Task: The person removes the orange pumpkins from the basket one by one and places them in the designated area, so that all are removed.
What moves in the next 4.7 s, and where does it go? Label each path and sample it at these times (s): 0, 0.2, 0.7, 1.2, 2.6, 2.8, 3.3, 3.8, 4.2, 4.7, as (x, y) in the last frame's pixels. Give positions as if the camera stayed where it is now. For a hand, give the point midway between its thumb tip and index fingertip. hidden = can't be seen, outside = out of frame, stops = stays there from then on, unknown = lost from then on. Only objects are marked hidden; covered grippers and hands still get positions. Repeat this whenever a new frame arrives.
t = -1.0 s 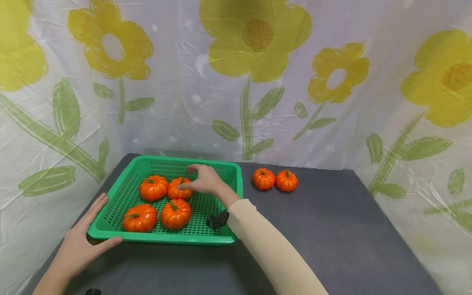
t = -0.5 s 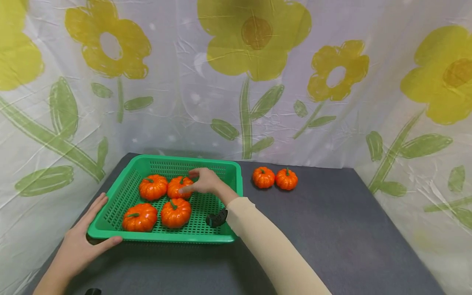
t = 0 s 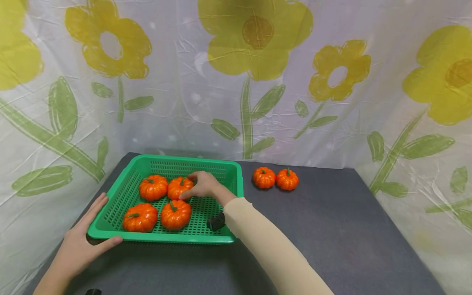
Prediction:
small orange pumpkin: (180, 188) (180, 189) (180, 189) (180, 186) (188, 171) (193, 172) (203, 176) (223, 177) (236, 180) (251, 184)
right hand: (180, 185) (179, 187) (179, 188) (179, 184) (189, 170) (192, 172) (204, 175) (222, 177) (235, 181) (252, 185)

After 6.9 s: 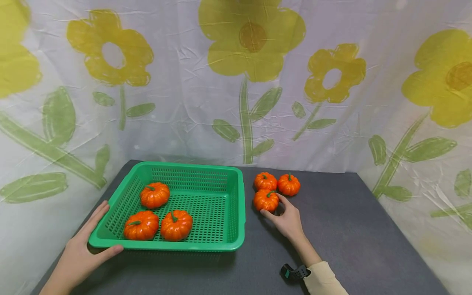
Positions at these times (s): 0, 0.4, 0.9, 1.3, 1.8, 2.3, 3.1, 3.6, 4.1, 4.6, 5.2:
right hand: (264, 201) (264, 201) (264, 202) (265, 201) (265, 200) (265, 200) (266, 196) (268, 185) (256, 176) (248, 174) (232, 163)

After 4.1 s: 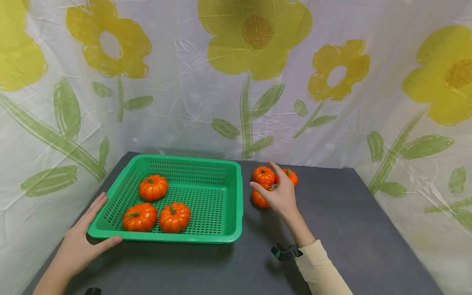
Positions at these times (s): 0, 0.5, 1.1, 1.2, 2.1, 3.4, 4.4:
right hand: (254, 171) (246, 169) (230, 157) (228, 155) (205, 144) (177, 162) (171, 200)

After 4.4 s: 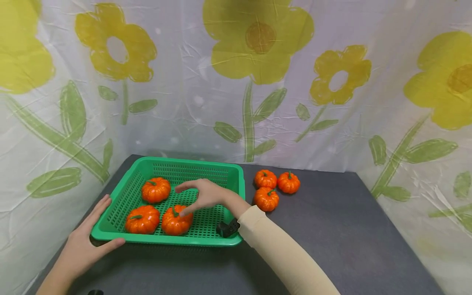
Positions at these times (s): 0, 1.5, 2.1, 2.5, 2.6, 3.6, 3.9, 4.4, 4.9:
small orange pumpkin: (177, 220) (175, 221) (175, 221) (176, 222) (176, 222) (173, 200) (174, 197) (178, 195) (187, 194)
right hand: (174, 202) (175, 218) (175, 219) (175, 218) (175, 218) (173, 198) (175, 195) (178, 192) (188, 193)

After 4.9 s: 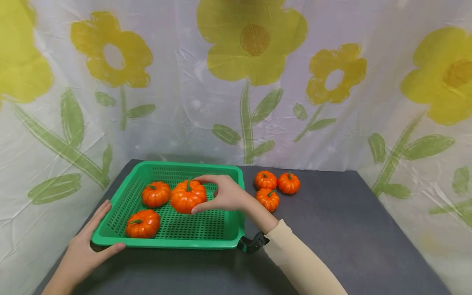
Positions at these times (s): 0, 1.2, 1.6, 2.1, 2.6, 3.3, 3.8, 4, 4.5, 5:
small orange pumpkin: (188, 197) (222, 197) (239, 196) (253, 195) (269, 199) (288, 195) (301, 193) (301, 194) (295, 199) (292, 202)
right hand: (189, 195) (223, 196) (238, 194) (254, 196) (269, 200) (287, 196) (299, 193) (299, 194) (294, 198) (292, 201)

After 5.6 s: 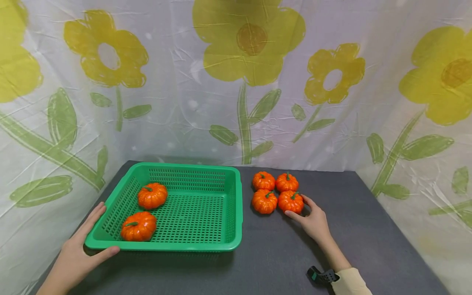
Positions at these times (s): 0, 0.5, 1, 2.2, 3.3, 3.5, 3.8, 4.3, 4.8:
right hand: (290, 202) (289, 202) (290, 202) (290, 203) (277, 184) (267, 181) (253, 177) (233, 172) (216, 165)

